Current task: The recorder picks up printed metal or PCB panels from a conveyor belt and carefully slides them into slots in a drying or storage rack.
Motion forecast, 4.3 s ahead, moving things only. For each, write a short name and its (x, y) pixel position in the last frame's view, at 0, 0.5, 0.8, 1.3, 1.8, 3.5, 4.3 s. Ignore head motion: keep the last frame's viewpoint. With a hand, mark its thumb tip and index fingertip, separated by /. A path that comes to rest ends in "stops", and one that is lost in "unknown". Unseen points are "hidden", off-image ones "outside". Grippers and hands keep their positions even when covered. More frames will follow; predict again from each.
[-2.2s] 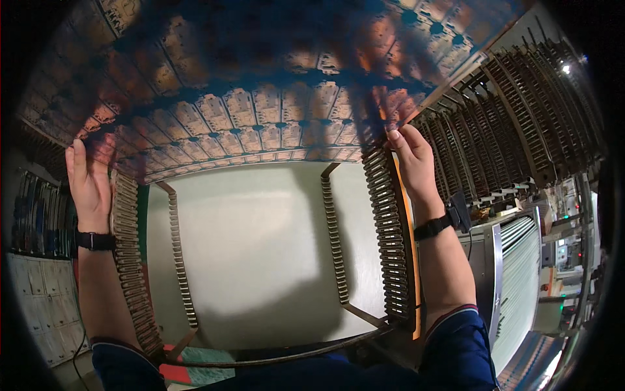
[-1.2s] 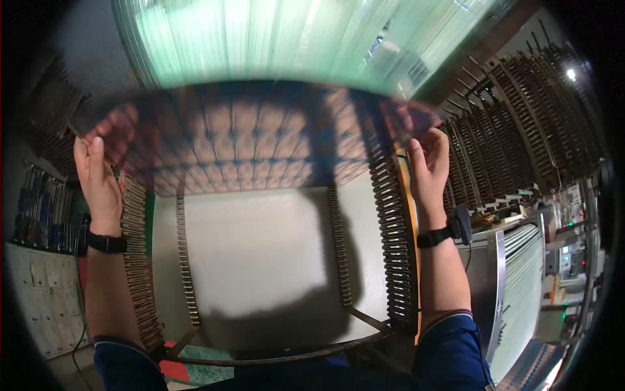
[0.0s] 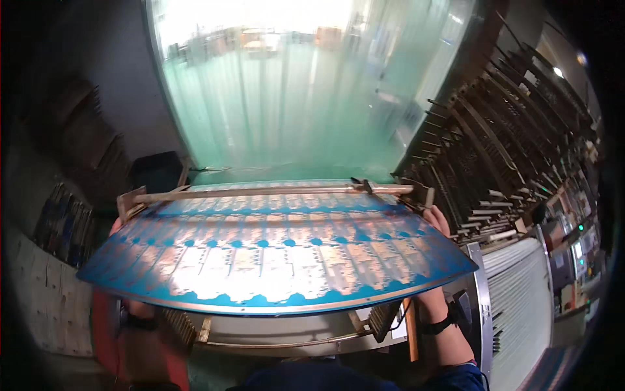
blue and copper PCB panel: (278, 239) (273, 230) (276, 228) (277, 247) (253, 254) (272, 177) (272, 177)
slotted metal rack: (278, 283) (277, 298) (281, 296) (271, 287) (257, 292) (278, 258) (340, 290)
left hand: (136, 228)/(130, 210) (140, 256)/(135, 245) (146, 250)/(138, 236) (139, 237)/(130, 222) (137, 232)/(124, 214) (157, 200)/(149, 178) (153, 195)/(144, 173)

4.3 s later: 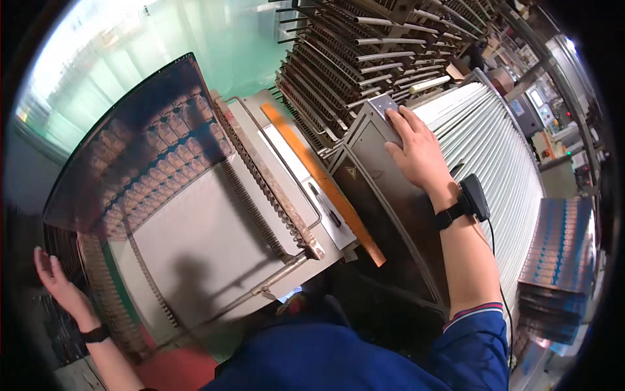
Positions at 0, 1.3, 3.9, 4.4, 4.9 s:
right hand: (389, 144)/(390, 111) (340, 240)/(333, 223) (528, 231)/(550, 223) (558, 297)/(561, 320) (575, 265)/(572, 266)

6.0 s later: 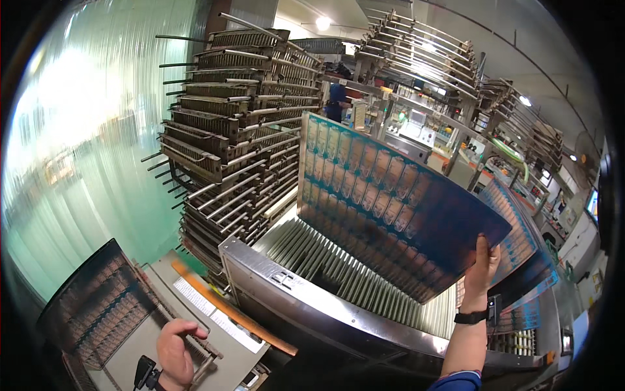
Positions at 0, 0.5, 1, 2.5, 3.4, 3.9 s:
blue and copper PCB panel: (386, 203) (351, 264) (348, 283) (48, 272) (68, 272) (64, 271)
left hand: (172, 338)/(193, 327) (213, 243)/(240, 252) (261, 255)/(266, 258) unknown
right hand: (485, 236)/(485, 234) (449, 311)/(453, 310) (438, 363)/(439, 322) (135, 245)/(135, 239) (136, 262)/(140, 259) (143, 256)/(144, 248)

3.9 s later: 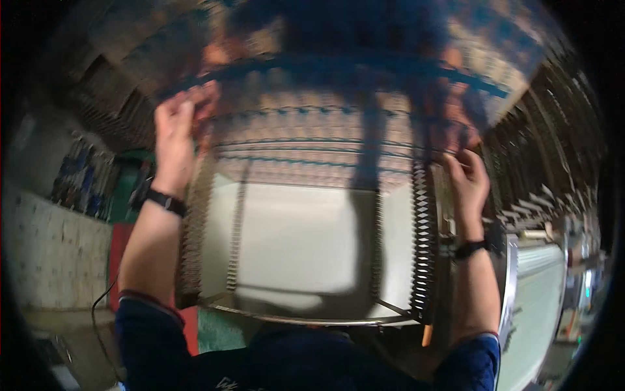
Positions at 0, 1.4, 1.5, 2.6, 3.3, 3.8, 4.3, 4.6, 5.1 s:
blue and copper PCB panel: (327, 68) (277, 118) (292, 121) hidden hidden hidden hidden hidden hidden
blue and copper PCB panel: hidden hidden hidden hidden hidden hidden hidden (524, 378) (497, 384)
left hand: (185, 102)/(187, 97) (177, 131)/(176, 121) (175, 132)/(175, 122) unknown
right hand: (449, 159)/(455, 153) (452, 181)/(455, 175) (446, 178)/(449, 176) unknown

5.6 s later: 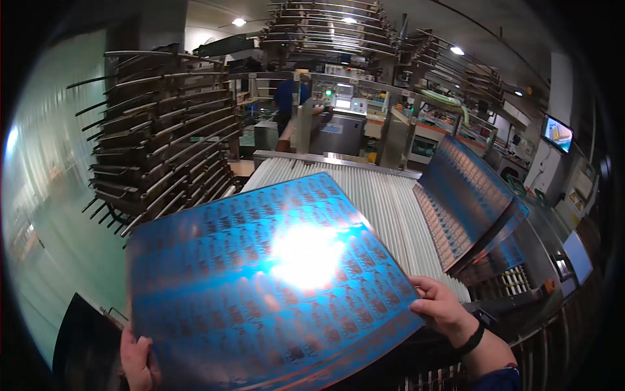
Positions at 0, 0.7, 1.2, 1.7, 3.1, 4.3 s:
blue and copper PCB panel: (269, 279) hidden hidden hidden hidden (75, 379)
right hand: (414, 305)/(402, 282) (94, 236)/(89, 211) (70, 268)/(63, 250) (109, 301)/(105, 299) (120, 316)/(120, 313) (124, 320)/(126, 320)

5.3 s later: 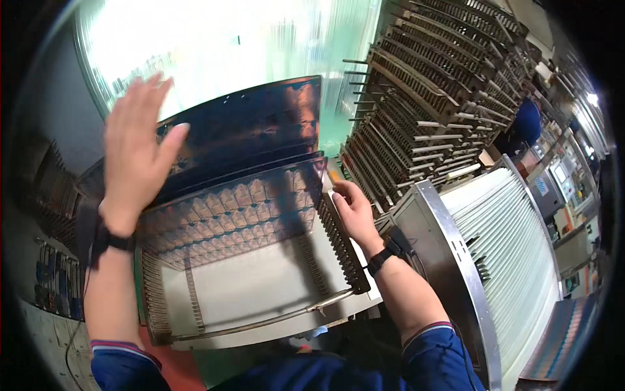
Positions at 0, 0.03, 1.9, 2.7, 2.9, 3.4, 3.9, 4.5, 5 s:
blue and copper PCB panel: (557, 337) (557, 337) hidden (578, 293) (551, 297) (550, 313) (544, 281) (251, 159) (179, 173)
left hand: (158, 132)/(150, 90) (182, 117)/(175, 77) (341, 188)/(340, 171) (438, 232)/(440, 237) (465, 237)/(471, 246) (487, 265)/(484, 260) (438, 233)/(436, 205) (80, 224)/(83, 200) (86, 229)/(88, 222)

